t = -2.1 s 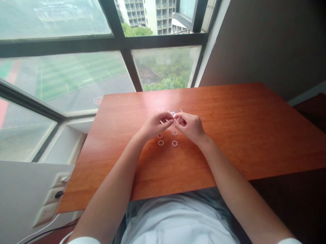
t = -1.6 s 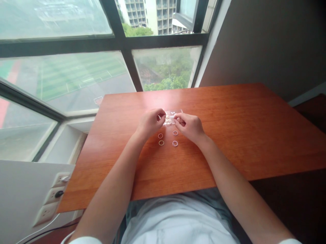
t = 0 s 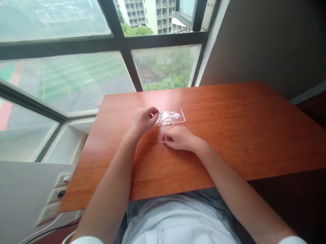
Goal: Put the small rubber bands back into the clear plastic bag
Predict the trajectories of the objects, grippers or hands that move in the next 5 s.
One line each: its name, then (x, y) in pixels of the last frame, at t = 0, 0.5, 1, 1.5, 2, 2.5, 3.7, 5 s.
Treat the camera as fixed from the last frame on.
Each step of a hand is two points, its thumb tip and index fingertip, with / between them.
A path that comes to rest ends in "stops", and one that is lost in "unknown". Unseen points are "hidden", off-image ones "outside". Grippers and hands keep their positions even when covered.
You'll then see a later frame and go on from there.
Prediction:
small yellowish rubber band: (162, 141) (171, 131) (170, 134) (169, 134) (169, 135) (169, 127) (166, 114) hidden
left hand: (157, 115)/(159, 115) (157, 115)/(159, 115) (157, 116)/(160, 115) (157, 116)/(160, 116) (158, 117)/(161, 116) (166, 122)/(169, 122) (163, 114)/(164, 113) (153, 110)/(155, 110)
right hand: (166, 141)/(164, 142) (171, 133)/(170, 133) (172, 134)/(170, 134) (171, 134)/(171, 136) (170, 135)/(170, 136) (170, 127)/(169, 127) (179, 119)/(177, 118) (178, 132)/(178, 133)

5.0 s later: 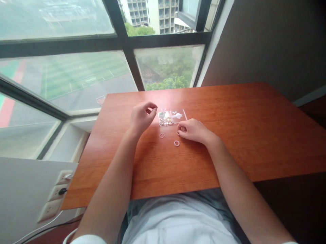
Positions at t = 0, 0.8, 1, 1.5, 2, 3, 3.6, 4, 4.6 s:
small pink rubber band: (179, 133) (175, 120) (176, 119) (175, 120) (163, 109) hidden hidden hidden hidden
small lilac rubber band: (177, 143) (177, 143) (177, 143) (177, 143) (177, 143) (176, 143) (174, 134) (176, 125) (177, 118)
left hand: (156, 109)/(157, 110) (172, 116)/(172, 118) (176, 119)/(176, 121) (176, 123)/(176, 125) (160, 110)/(161, 111) (160, 114)/(162, 112) (161, 117)/(164, 117) (162, 118)/(165, 118) (176, 120)/(176, 121)
right hand: (180, 132)/(180, 133) (179, 121)/(178, 120) (179, 121)/(178, 120) (178, 122)/(177, 121) (177, 124)/(175, 124) (177, 144)/(176, 142) (175, 134)/(175, 134) (177, 127)/(177, 127) (180, 118)/(180, 118)

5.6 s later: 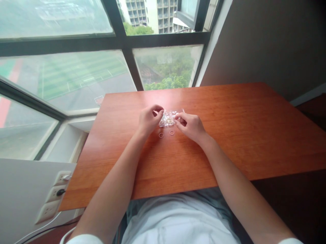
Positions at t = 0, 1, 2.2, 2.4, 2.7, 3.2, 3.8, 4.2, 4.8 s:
small pink rubber band: (172, 132) (173, 132) (175, 120) (168, 114) (166, 111) hidden hidden hidden hidden
left hand: (163, 112)/(164, 112) (164, 114)/(165, 113) (175, 120)/(175, 121) (167, 114)/(166, 114) (164, 112)/(164, 113) (162, 114)/(163, 113) stops
right hand: (177, 122)/(175, 121) (174, 132)/(174, 132) (178, 119)/(178, 119) (178, 120)/(176, 120) (176, 122)/(174, 122) (173, 127)/(171, 126) (173, 130)/(175, 131) (175, 128)/(175, 128) (177, 129)/(178, 130)

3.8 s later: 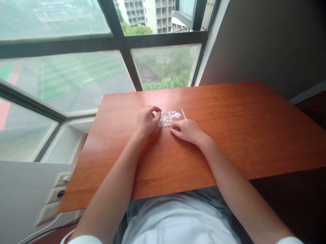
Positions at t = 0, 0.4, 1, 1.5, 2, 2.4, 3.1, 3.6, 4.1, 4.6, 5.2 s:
small pink rubber band: hidden hidden hidden (173, 127) (175, 120) (174, 120) (174, 127) (175, 120) (173, 117) (162, 108) hidden
left hand: (160, 113)/(161, 113) (160, 113)/(161, 113) (160, 113)/(162, 113) (160, 114)/(162, 114) (167, 114)/(167, 115) (175, 121)/(176, 122) (168, 117)/(170, 117) (170, 116)/(170, 118) (178, 117)/(175, 119) (162, 108)/(161, 109) (163, 112)/(162, 105)
right hand: (172, 130)/(174, 131) (174, 128)/(174, 128) (176, 129)/(177, 130) (174, 127)/(174, 126) (177, 119)/(176, 118) (176, 120)/(175, 119) (176, 128)/(176, 129) (177, 121)/(175, 120) (176, 120)/(174, 119) (174, 123)/(173, 121) (177, 119)/(175, 119)

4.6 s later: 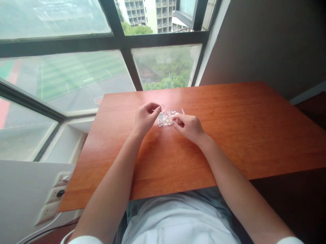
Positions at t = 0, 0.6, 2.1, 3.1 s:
left hand: (163, 108)/(162, 109) (163, 112)/(163, 105) (170, 126)/(168, 107) (173, 131)/(171, 114)

